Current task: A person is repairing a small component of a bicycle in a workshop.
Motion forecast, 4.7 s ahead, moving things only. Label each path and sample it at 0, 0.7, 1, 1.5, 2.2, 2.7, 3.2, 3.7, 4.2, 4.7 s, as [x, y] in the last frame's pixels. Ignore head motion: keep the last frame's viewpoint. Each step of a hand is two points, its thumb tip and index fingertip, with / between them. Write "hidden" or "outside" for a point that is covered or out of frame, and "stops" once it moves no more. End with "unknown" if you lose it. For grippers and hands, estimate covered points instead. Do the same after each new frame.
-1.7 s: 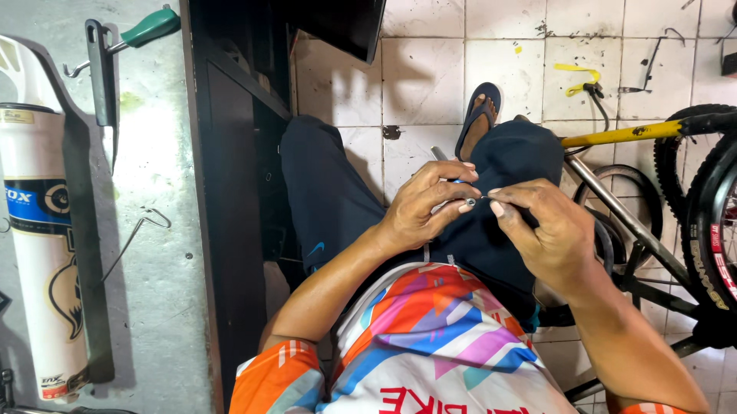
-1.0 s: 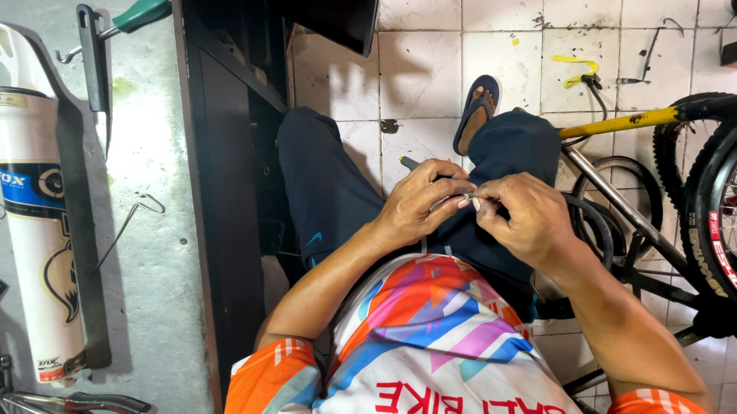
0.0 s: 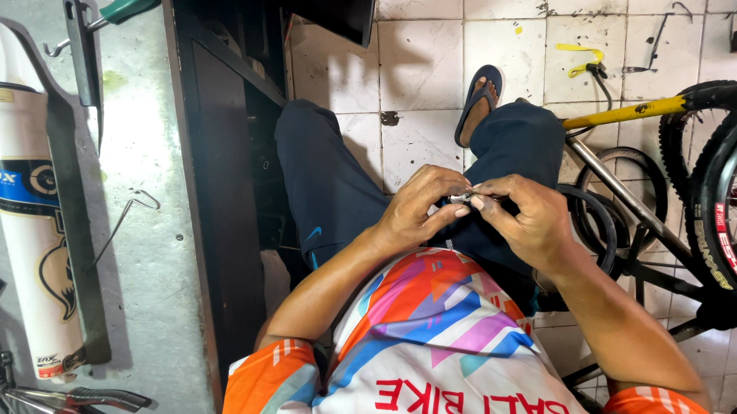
grey metal shaft with silver tip: [456, 197] [438, 203] [428, 200] [419, 196] [403, 194] [403, 198] [399, 202] [401, 205] [400, 206] [415, 228]
thin metal pick: [484, 195] [474, 202] [480, 211] [478, 212] [460, 210] [455, 214] hidden hidden hidden hidden
left hand: [469, 209]/[470, 191] [441, 206]/[455, 202] [450, 214]/[463, 205] [455, 215]/[463, 205] [456, 216]/[456, 204] [454, 222]/[453, 209] [444, 225]/[443, 218] [445, 228]/[442, 221] [439, 230]/[439, 223] [448, 243]/[449, 242]
right hand: [478, 197]/[481, 189] [474, 203]/[465, 197] [477, 211]/[471, 204] [475, 212]/[471, 207] [467, 213]/[476, 222] [469, 214]/[471, 224] [457, 225]/[467, 237] [453, 226]/[466, 240] [448, 231]/[462, 242] [462, 240]/[474, 259]

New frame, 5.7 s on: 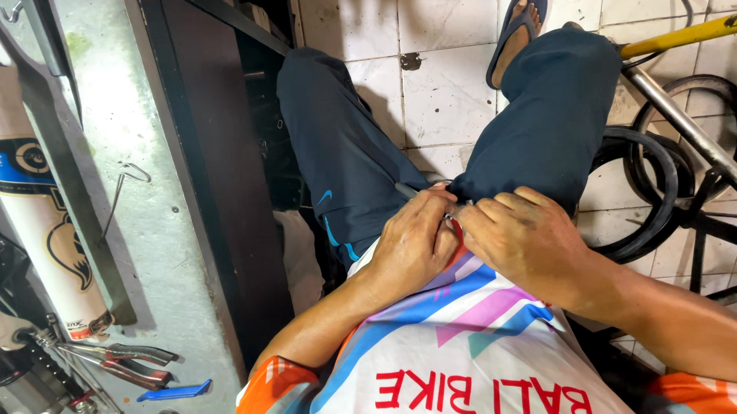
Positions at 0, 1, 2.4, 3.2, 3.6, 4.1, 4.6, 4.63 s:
grey metal shaft with silver tip: [423, 200] [422, 200] [427, 205] [456, 212] [459, 213] [459, 215] [451, 186] [450, 188]
left hand: [450, 220]/[455, 212] [448, 221]/[455, 214] [449, 222]/[453, 215] [458, 221]/[461, 206] [469, 223]/[466, 212] [472, 220]/[465, 209] [473, 211]/[469, 200] [474, 211]/[470, 199]
right hand: [460, 226]/[478, 230] [465, 230]/[474, 228] [465, 229]/[474, 230] [485, 210]/[496, 228] [487, 208]/[495, 223] [506, 211]/[494, 205] [497, 215]/[489, 205] [497, 214]/[489, 203]

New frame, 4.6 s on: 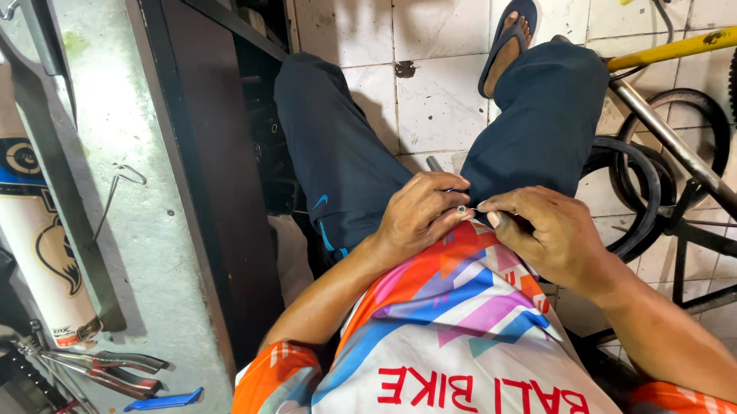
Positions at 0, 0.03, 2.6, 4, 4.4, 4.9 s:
grey metal shaft with silver tip: [448, 186] [447, 188] [497, 159] [520, 168] [508, 170] [508, 172]
left hand: [470, 212]/[466, 200] [471, 212]/[467, 200] [501, 163]/[511, 153] [525, 178]/[534, 164] [512, 172]/[528, 162] [510, 174]/[523, 166]

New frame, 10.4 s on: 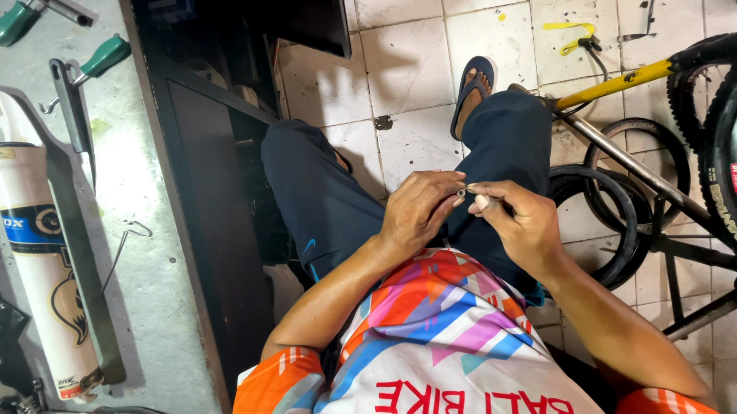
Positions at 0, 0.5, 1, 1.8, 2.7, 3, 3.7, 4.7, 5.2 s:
grey metal shaft with silver tip: [459, 193] [461, 195] [460, 192] [455, 187] [445, 203] [437, 197] [435, 192] [434, 182] [442, 181]
left hand: [463, 196]/[466, 187] [466, 197]/[467, 187] [466, 195]/[465, 186] [459, 191]/[464, 180] [440, 201]/[458, 198] [449, 204]/[463, 195] [471, 193]/[473, 191] [459, 185]/[469, 186] [455, 185]/[469, 189]
right hand: [481, 197]/[473, 188] [480, 198]/[472, 190] [478, 196]/[470, 189] [506, 175]/[503, 167] [485, 205]/[477, 197] [482, 208]/[477, 202] [488, 205]/[476, 199] [484, 213]/[473, 205] [481, 216]/[469, 206]

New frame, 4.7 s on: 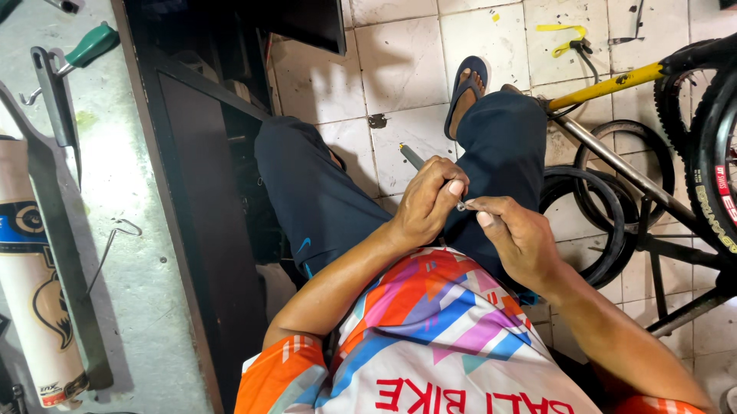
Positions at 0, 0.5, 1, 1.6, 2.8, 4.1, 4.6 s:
grey metal shaft with silver tip: [433, 178] [441, 176] [433, 180] [428, 176] [425, 184] [405, 180] [433, 185]
left hand: [458, 181]/[467, 182] [455, 181]/[468, 186] [456, 175]/[468, 178] [458, 175]/[467, 177] [452, 163]/[461, 167] stops
right hand: [483, 210]/[471, 202] [479, 213]/[467, 203] [481, 206]/[467, 196] [482, 206]/[466, 200] [481, 196]/[468, 188] [474, 191]/[466, 180] [476, 198]/[466, 190]

